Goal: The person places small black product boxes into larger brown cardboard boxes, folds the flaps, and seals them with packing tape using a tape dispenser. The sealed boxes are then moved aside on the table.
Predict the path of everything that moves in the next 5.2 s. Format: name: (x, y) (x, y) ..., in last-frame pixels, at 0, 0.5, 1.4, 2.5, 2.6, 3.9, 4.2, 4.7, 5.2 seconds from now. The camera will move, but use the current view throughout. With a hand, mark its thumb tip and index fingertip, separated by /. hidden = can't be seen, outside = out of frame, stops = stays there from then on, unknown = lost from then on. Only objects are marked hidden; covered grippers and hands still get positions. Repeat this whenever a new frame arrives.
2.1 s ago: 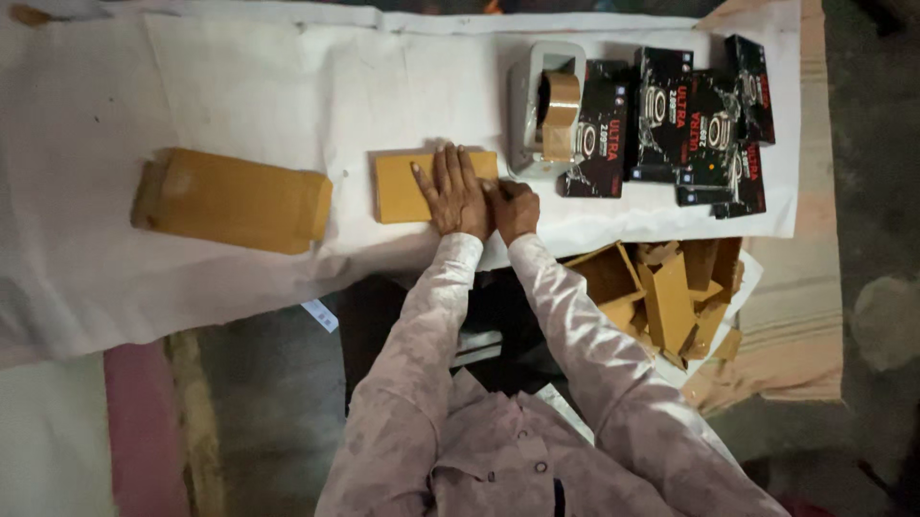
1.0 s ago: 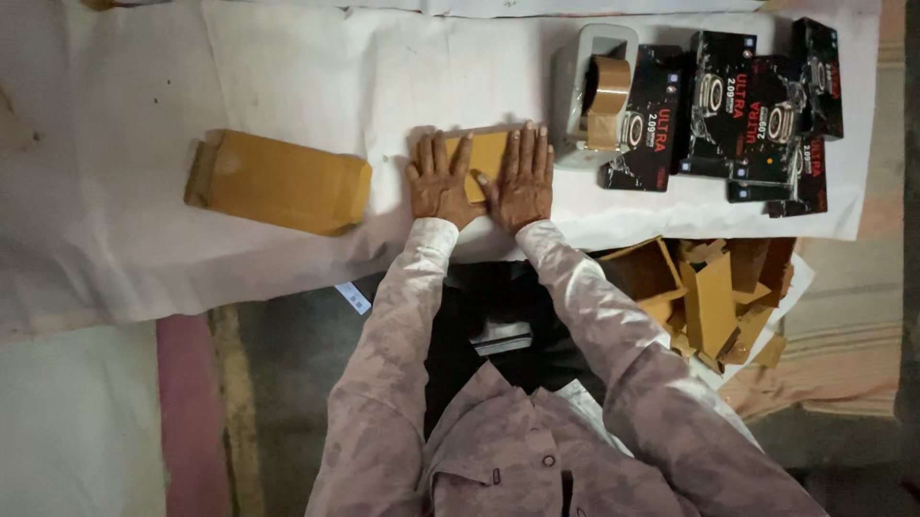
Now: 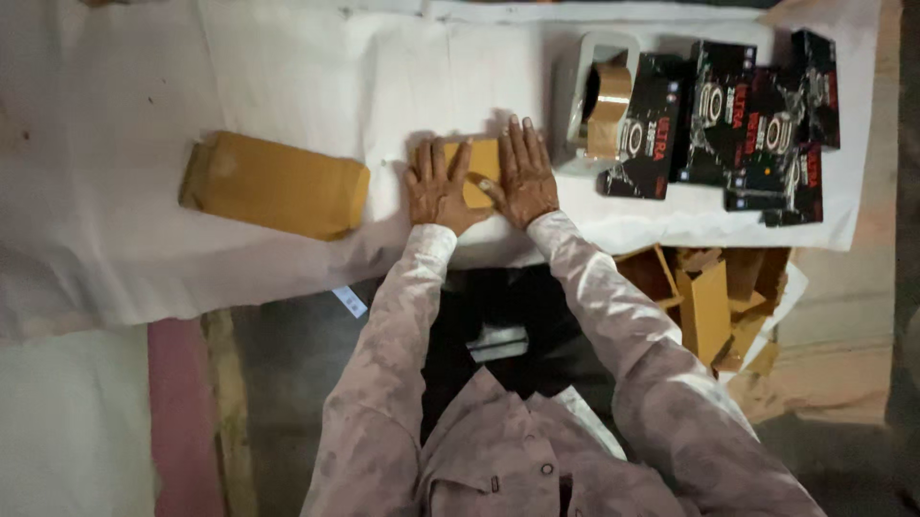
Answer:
brown cardboard box: (474, 172) (471, 171) (464, 158) (467, 155) (468, 152) (777, 395) (757, 407) hidden hidden
left hand: (490, 211)/(466, 136) (493, 213)/(462, 139) (442, 173)/(417, 127) (478, 193)/(438, 116) (474, 200)/(442, 123) (425, 313)/(423, 300) (403, 307)/(400, 296) (413, 305)/(409, 292) (379, 279)/(382, 270)
right hand: (479, 181)/(509, 129) (479, 160)/(499, 123) (498, 169)/(495, 133) (474, 212)/(501, 116) (481, 229)/(506, 145) (735, 386)/(742, 402) (729, 400)/(740, 413) (757, 334)/(764, 336) (581, 308)/(579, 301)

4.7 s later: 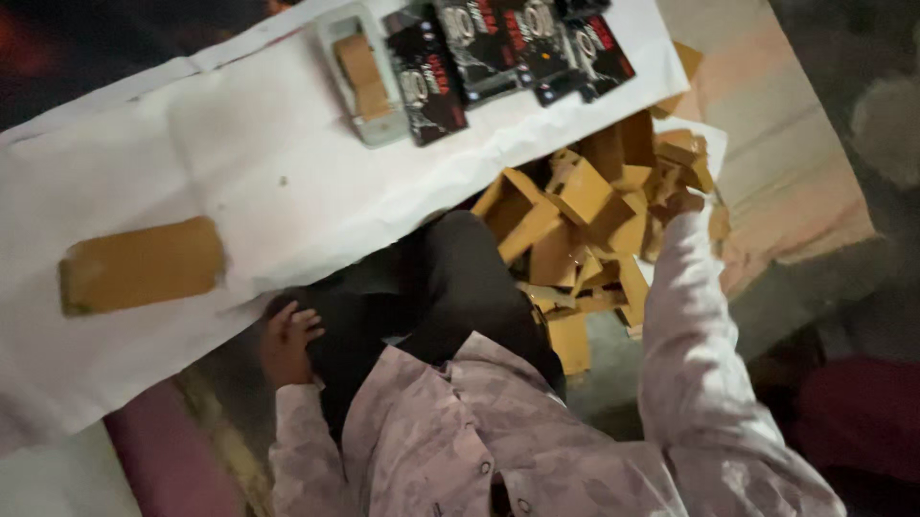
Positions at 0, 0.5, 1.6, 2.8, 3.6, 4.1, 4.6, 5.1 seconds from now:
brown cardboard box with end flaps: (142, 266) (142, 266) (134, 280) (249, 177) (263, 168) (279, 207) (302, 226) (295, 238)
left hand: (298, 317)/(295, 306) (251, 309)/(256, 299) (141, 247)/(79, 278) (295, 196)/(200, 184) (273, 210)/(229, 211) (251, 179)/(194, 194) (267, 207)/(259, 196) (248, 216)/(205, 203)
right hand: (660, 180)/(670, 179) (452, 244)/(449, 239) (393, 257)/(401, 257) (356, 180)/(358, 157) (305, 221)/(309, 206) (334, 255)/(327, 242) (320, 216)/(318, 198) (285, 209)/(288, 165)

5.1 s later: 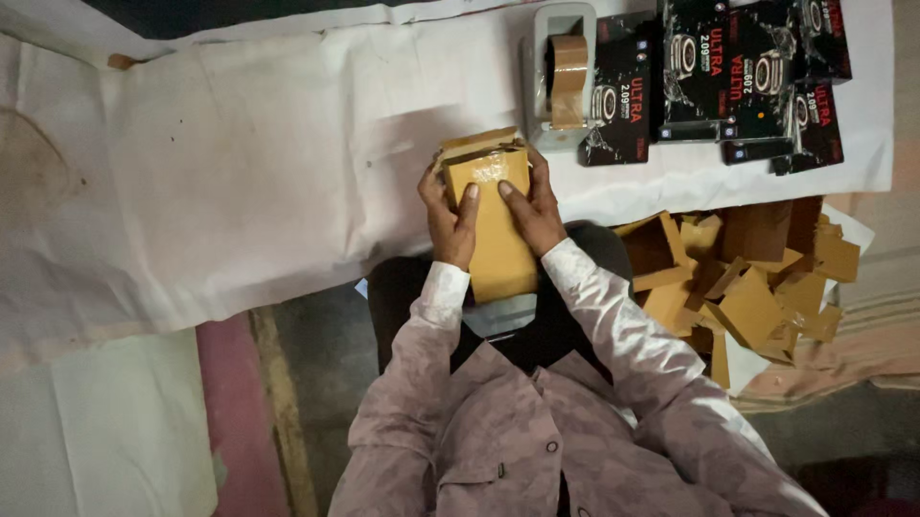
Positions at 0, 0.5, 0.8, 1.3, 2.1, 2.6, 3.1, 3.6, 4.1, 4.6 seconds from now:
brown cardboard box with end flaps: (492, 217) (502, 232) (506, 256) (507, 267) (487, 225) (489, 171) (486, 171) (477, 163) (445, 153) (445, 169)
black ULTRA smartwatch box: (618, 101) (618, 101) (618, 101) (618, 101) (618, 101) (618, 101) (618, 101) (619, 95) (624, 93) (441, 147)
left hand: (475, 185)/(437, 157) (489, 193)/(463, 169) (484, 194)/(478, 187) (479, 200)/(469, 185) (452, 180)/(454, 183) (462, 177)/(454, 153) (448, 158)/(452, 153) (436, 155)/(443, 151) (404, 143)/(413, 142) (394, 148)/(418, 138)
right hand: (505, 189)/(522, 147) (515, 191)/(523, 166) (532, 188)/(524, 192) (532, 192)/(520, 189) (522, 220)/(507, 175) (502, 193)/(514, 152) (534, 155)/(527, 146) (622, 138)/(630, 144) (690, 155)/(712, 135) (519, 101)/(507, 49)

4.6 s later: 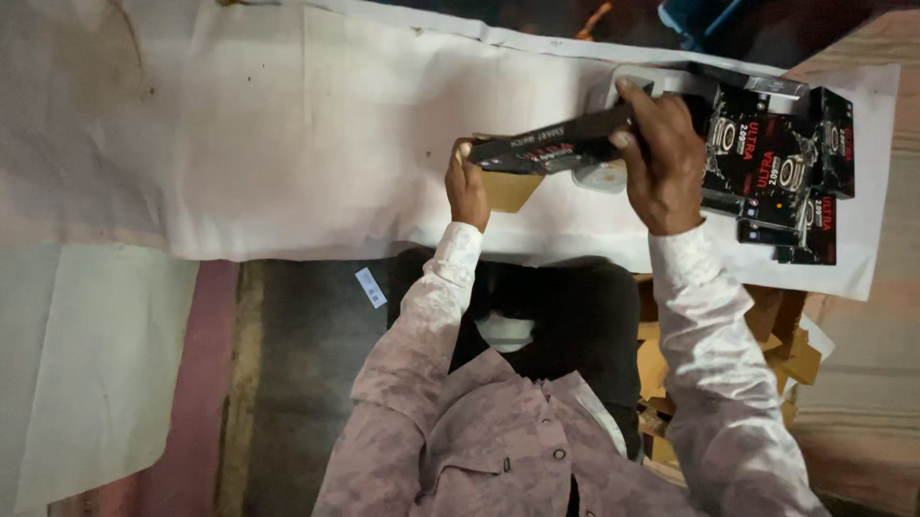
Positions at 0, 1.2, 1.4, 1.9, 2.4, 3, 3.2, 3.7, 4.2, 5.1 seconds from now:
brown cardboard box with end flaps: (503, 180) (511, 169) (512, 171) (516, 172) (516, 177) (518, 184) (519, 185) (524, 186) (524, 189) (570, 255)
black ULTRA smartwatch box: (553, 145) (508, 162) (512, 161) (521, 159) (526, 159) hidden hidden hidden hidden hidden
left hand: (465, 147)/(485, 146) (485, 148)/(485, 139) (487, 147)/(486, 139) (503, 152)/(488, 142) (497, 144)/(482, 133) (506, 150)/(510, 142) (509, 148)/(514, 144) (525, 177)/(514, 163) (525, 153)/(524, 141) (592, 206)/(596, 195)
right hand: (613, 131)/(624, 82) (519, 177)/(518, 158) (516, 182)/(521, 156) (528, 179)/(542, 161) (532, 175)/(560, 135) (549, 160)/(540, 153) (553, 155)/(543, 151) (542, 176)/(542, 154) (650, 165)/(651, 170) (644, 190)/(644, 190)

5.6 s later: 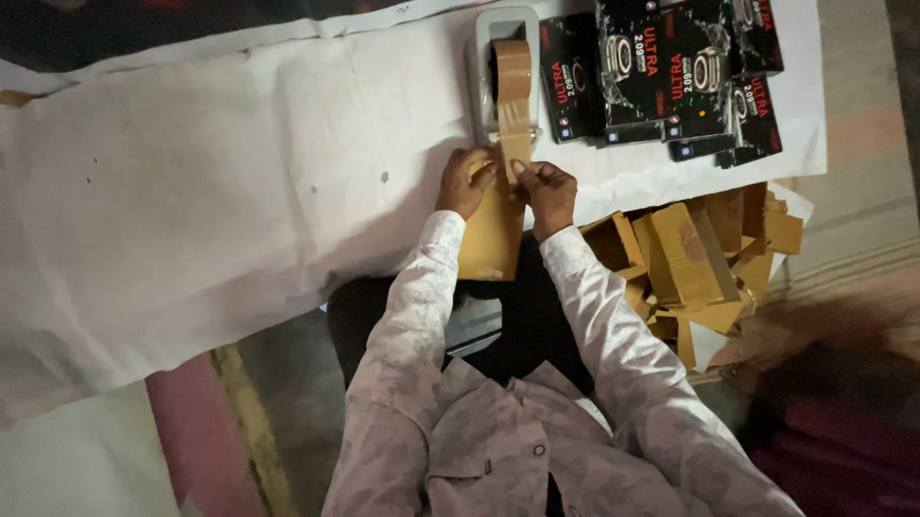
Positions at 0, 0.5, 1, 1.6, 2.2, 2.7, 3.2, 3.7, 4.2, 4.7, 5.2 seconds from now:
brown cardboard box with end flaps: (492, 218) (489, 224) (441, 218) (428, 216) (429, 216) (425, 202) (400, 177) (402, 185) (409, 208) (385, 199) (388, 188)
strip of brown packing tape: (516, 157) (505, 161) (436, 151) (405, 148) hidden hidden hidden hidden hidden hidden hidden
left hand: (494, 167)/(487, 155) (486, 171)/(480, 161) (393, 164)/(396, 159) (390, 159)/(368, 150) (385, 162)/(366, 146) (369, 157)/(373, 153) (341, 170)/(336, 177) (321, 200)/(336, 175) (408, 235)/(377, 182) (443, 193)/(425, 140) (441, 200)/(434, 150)
right hand: (518, 167)/(518, 173) (505, 156)/(511, 160) (436, 161)/(448, 152) (417, 149)/(449, 122) (403, 176)/(392, 157) (434, 196)/(459, 167) (447, 160)/(469, 137) (454, 182)/(458, 148) (465, 199)/(466, 152) (444, 189)/(459, 160) (451, 183)/(455, 173)

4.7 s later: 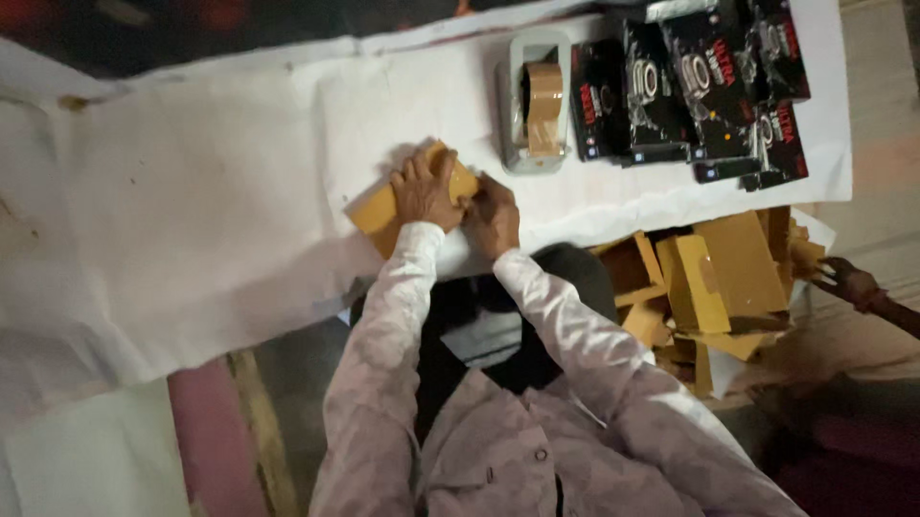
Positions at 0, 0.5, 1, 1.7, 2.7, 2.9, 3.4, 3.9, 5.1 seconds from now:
brown cardboard box with end flaps: (411, 200) (415, 190) (415, 188) (465, 202) (462, 196) (449, 203) (462, 222) (466, 219) (450, 220)
strip of brown packing tape: hidden hidden hidden (547, 145) (537, 165) (509, 162) (481, 157) hidden hidden
left hand: (468, 197)/(455, 143) (467, 204)/(463, 153) (465, 201)/(458, 153) (514, 214)/(512, 159) (510, 214)/(501, 156) (509, 197)/(472, 152) (477, 180)/(447, 164) (484, 186)/(439, 158) (466, 179)/(425, 160)
right hand: (470, 193)/(485, 165) (477, 187)/(482, 177) (547, 129)/(558, 128) (564, 146)/(563, 142) (536, 169)/(541, 175) (517, 175)/(522, 185) (487, 165)/(494, 167) (473, 162)/(523, 160) (449, 168)/(443, 159)

